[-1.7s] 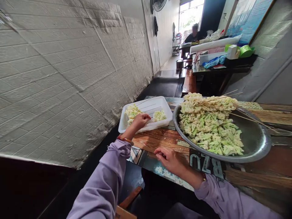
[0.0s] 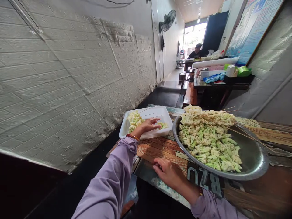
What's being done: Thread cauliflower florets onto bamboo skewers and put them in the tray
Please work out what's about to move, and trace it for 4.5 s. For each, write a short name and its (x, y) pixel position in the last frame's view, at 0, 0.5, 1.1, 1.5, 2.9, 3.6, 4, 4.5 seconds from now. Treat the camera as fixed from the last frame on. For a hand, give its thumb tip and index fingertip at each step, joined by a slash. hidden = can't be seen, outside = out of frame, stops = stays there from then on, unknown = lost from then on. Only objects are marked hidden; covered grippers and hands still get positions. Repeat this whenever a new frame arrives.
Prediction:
bundle of bamboo skewers: (258, 204) (258, 204) (258, 204) (258, 204) (277, 205) (206, 178) (203, 180) (208, 181)
left hand: (160, 126)/(161, 121) (153, 122)/(150, 114) (147, 115)/(147, 114) (147, 117)/(146, 112) (182, 156)/(182, 149) (179, 164)/(181, 162) (180, 168)/(181, 171) (175, 166)/(177, 170)
right hand: (155, 167)/(151, 165) (155, 167)/(152, 165) (155, 166)/(152, 165) (156, 164)/(153, 161) (253, 206)/(247, 185) (200, 177)/(197, 167) (198, 179)/(195, 170) (199, 179)/(196, 169)

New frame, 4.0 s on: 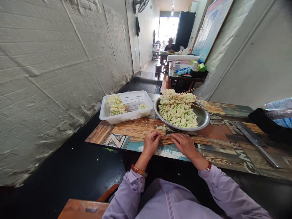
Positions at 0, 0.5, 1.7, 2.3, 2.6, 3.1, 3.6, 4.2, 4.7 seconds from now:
bundle of bamboo skewers: (176, 141) (179, 140) (200, 137) stops
single bamboo skewer: hidden hidden (165, 130) (199, 128) (200, 128) (197, 127) (174, 149) (174, 145) (173, 144)
cauliflower floret: hidden hidden hidden hidden (172, 110) (171, 113) (151, 128) (153, 127) (153, 127)
left hand: (160, 136)/(161, 138) (157, 135)/(158, 138) (153, 124)/(153, 127) (176, 109)/(175, 110) (175, 112)/(174, 114) (174, 111)/(168, 110) (149, 126)/(151, 127) (153, 128)/(152, 125) (152, 128)/(151, 126)
right hand: (173, 140)/(170, 136) (173, 140)/(171, 135) (164, 136)/(158, 131) (194, 104)/(191, 104) (194, 105)/(190, 106) (191, 110)/(188, 110) (160, 136)/(153, 135) (161, 135)/(155, 129) (161, 135)/(155, 130)

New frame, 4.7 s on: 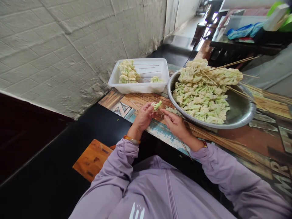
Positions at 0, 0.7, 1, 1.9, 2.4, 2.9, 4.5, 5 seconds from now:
cauliflower floret: (157, 105) (156, 106) (157, 107) (156, 107) (155, 108) (155, 108) (163, 107) hidden
left hand: (155, 106)/(155, 104) (156, 108)/(155, 105) (156, 106)/(156, 106) (156, 108)/(155, 108) (155, 107)/(156, 107) (156, 107)/(155, 110) (165, 102)/(160, 101) (199, 99)/(199, 100)
right hand: (165, 117)/(159, 109) (165, 117)/(158, 111) (164, 117)/(158, 110) (164, 117)/(160, 116) (162, 117)/(159, 116) unknown

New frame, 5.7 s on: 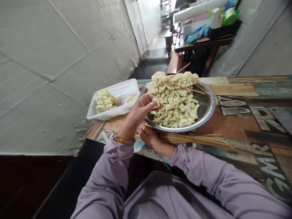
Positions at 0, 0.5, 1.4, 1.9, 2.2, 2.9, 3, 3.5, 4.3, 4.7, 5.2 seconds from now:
single bamboo skewer: (154, 145) (152, 149) (152, 149) (153, 149) (153, 149) (153, 151) stops
cauliflower floret: (156, 104) (120, 125) (126, 126) (129, 124) (131, 124) (133, 127) (131, 126) (130, 126) (132, 126) stops
left hand: (159, 103)/(155, 102) (124, 126)/(123, 121) (127, 126)/(126, 124) (128, 124)/(126, 123) (129, 123)/(127, 123) (131, 128)/(129, 127) (129, 127)/(128, 127) (128, 127)/(126, 127) (131, 128)/(129, 128) (134, 130)/(132, 130) (130, 129)/(134, 131)
right hand: (139, 130)/(140, 135) (137, 133)/(139, 138) (136, 135)/(139, 140) stops

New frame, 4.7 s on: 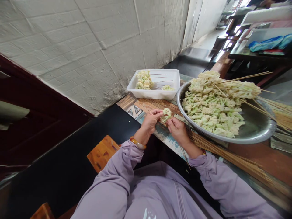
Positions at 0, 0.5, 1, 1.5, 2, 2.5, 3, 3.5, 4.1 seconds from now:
single bamboo skewer: (178, 142) (178, 141) (177, 140) (177, 141) (177, 141) (176, 136) (176, 142) (174, 136) (173, 133)
cauliflower floret: (165, 119) (164, 118) (162, 116) (164, 117) (163, 116) (165, 112) (165, 114) (163, 116) (164, 117)
cauliflower floret: (167, 113) (166, 112) (163, 109) (165, 111) (164, 110) (165, 107) stops
left hand: (166, 114)/(163, 113) (165, 111)/(165, 115) (163, 107)/(164, 111) (164, 109)/(163, 116) (164, 109)/(164, 114) (167, 111)/(166, 111) (170, 115)/(166, 116) (165, 106)/(165, 110) (166, 105)/(165, 109)

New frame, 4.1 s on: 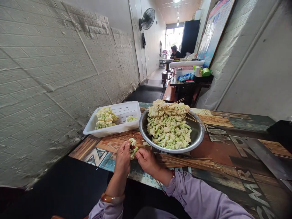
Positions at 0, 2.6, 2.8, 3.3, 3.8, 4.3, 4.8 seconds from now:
single bamboo skewer: (147, 166) (152, 166) (153, 164) (154, 167) (151, 168) stops
cauliflower floret: (133, 153) (136, 144) (137, 144) (138, 145) (139, 145) (138, 153) (138, 153)
cauliflower floret: (132, 142) (136, 140) (137, 140) (139, 141) (141, 141) (139, 148) (140, 147)
cauliflower floret: hidden (165, 136) (160, 127) (146, 125) (136, 135) (142, 141) (143, 141)
left hand: (132, 140)/(133, 144) (166, 139)/(166, 138) (163, 125)/(161, 124) (147, 125)/(147, 121) (133, 136)/(135, 131) (135, 153)/(135, 149) (133, 152)/(132, 150)
right hand: (137, 153)/(136, 159) (139, 149)/(139, 156) (139, 149)/(141, 155) (139, 149)/(141, 156) (140, 149)/(143, 156) (143, 146)/(144, 152) unknown

